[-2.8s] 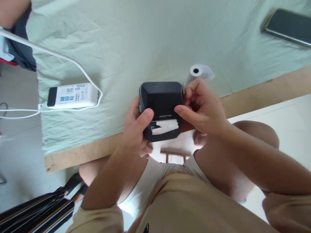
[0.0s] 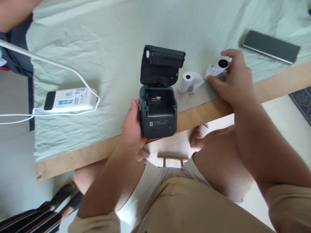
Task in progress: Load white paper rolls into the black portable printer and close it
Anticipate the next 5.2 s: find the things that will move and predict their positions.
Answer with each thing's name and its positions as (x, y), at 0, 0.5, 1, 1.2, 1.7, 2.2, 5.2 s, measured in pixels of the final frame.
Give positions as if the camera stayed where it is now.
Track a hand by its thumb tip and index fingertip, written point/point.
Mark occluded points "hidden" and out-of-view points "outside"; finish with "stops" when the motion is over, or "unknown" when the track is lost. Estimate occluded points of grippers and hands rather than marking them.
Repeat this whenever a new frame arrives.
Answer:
black portable printer: (159, 98) (161, 98) (160, 96) (161, 97) (162, 107) (163, 103) (163, 109)
white paper roll with narrow core: (187, 82) (189, 81) (210, 71) (177, 101) (168, 99) (167, 105) (168, 125)
left hand: (134, 90)/(149, 100) (150, 98)/(152, 100) (157, 98)/(155, 102) (151, 100)/(153, 101) (158, 100)/(155, 102) (158, 102)/(157, 102) unknown
right hand: (210, 80)/(219, 56) (182, 92)/(182, 69) (194, 85)/(206, 62) (180, 102)/(172, 91) (175, 100)/(167, 101) (168, 103)/(168, 105) (174, 108)/(166, 91)

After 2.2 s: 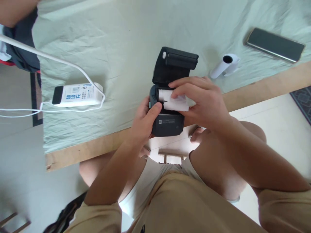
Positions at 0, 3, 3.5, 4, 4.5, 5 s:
black portable printer: (169, 98) (169, 104) stops
white paper roll with narrow core: (173, 100) (172, 119) (170, 120) (171, 119) (172, 121) (173, 117)
right hand: (173, 99)/(173, 100) (179, 102)/(171, 87) (173, 106)/(169, 87) (175, 106)/(170, 87) (178, 110)/(171, 87) (175, 103)/(171, 85)

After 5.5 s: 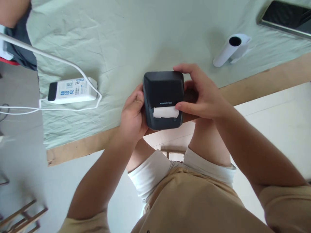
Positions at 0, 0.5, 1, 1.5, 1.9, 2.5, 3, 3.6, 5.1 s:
black portable printer: (164, 100) (168, 83) (170, 65) (169, 68) (169, 66) (169, 67) (168, 65) stops
thin white paper roll with wide black core: (228, 50) (228, 50) (228, 50) (228, 50) (228, 50) (230, 49) (195, 53) (163, 80) (167, 85)
white paper roll with narrow core: (166, 112) (166, 99) (167, 82) (179, 67) (212, 75) (194, 67) stops
left hand: (144, 84)/(151, 94) (153, 57)/(163, 58) (147, 59)/(161, 61) (151, 60)/(159, 63) (152, 60)/(159, 63) (150, 59)/(160, 63) (158, 64)/(160, 62) (160, 72)/(160, 65) (166, 88)/(159, 59)
right hand: (171, 109)/(168, 73) (170, 100)/(181, 55) (196, 46)/(197, 36) (186, 80)/(174, 55) (191, 86)/(199, 74) (220, 57)/(235, 22) (189, 68)/(197, 52) (162, 97)/(159, 98) (185, 73)/(195, 34)

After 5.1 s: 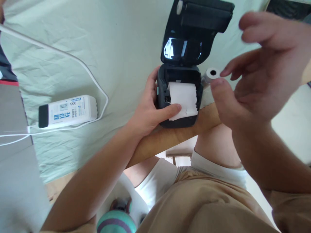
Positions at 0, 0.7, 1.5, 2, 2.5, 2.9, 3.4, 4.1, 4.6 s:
black portable printer: (181, 74) (180, 94) (181, 93) (179, 94) (183, 75) (183, 77) (182, 73) stops
thin white paper roll with wide black core: (183, 97) (185, 110) (184, 112) (181, 111) (183, 93) (184, 96) (253, 56) stops
left hand: (185, 103)/(166, 67) (184, 102)/(165, 72) (168, 72)/(174, 76) (163, 73)/(168, 87) (162, 75)/(171, 83) (161, 74)/(169, 84) (152, 77)/(171, 82) (158, 74)/(171, 83) (156, 73)/(171, 80)
right hand: (210, 86)/(225, 42) (241, 89)/(247, 57) (182, 98)/(205, 116) (185, 106)/(212, 104) (201, 72)/(220, 74) (186, 92)/(177, 77) (229, 66)/(241, 53) (202, 86)/(200, 66) (200, 86)/(203, 55)

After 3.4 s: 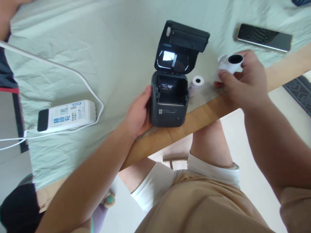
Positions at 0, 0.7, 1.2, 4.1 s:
black portable printer: (173, 81) (172, 82) (172, 80) (169, 98)
white paper roll with narrow core: (196, 84) (196, 82) (198, 81) (173, 111)
left hand: (147, 84)/(163, 88) (152, 82)/(163, 90) (150, 81)/(163, 87) (170, 103)/(158, 80)
right hand: (213, 75)/(222, 65) (191, 92)/(188, 75) (189, 92)/(189, 67) (175, 97)/(175, 71)

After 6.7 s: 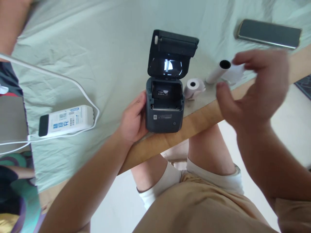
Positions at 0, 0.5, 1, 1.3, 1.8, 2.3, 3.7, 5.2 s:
black portable printer: (167, 88) (166, 89) (165, 89) (165, 88) (166, 87) (165, 89) (165, 97) (164, 103)
thin white paper roll with wide black core: (221, 72) (224, 73) (218, 78) (219, 76) (220, 74) (185, 85) (166, 105) (165, 116)
left hand: (146, 88)/(153, 97) (146, 89)/(154, 96) (145, 89)/(157, 94) (153, 88)/(162, 95) (155, 88)/(161, 97) (155, 88)/(160, 94) (168, 113)/(156, 86) (143, 87)/(158, 89)
right hand: (212, 88)/(217, 61) (210, 85)/(220, 57) (212, 90)/(212, 68) (211, 87)/(218, 64) (213, 85)/(216, 66) (187, 93)/(192, 75) (196, 91)/(186, 73) (174, 114)/(194, 110)

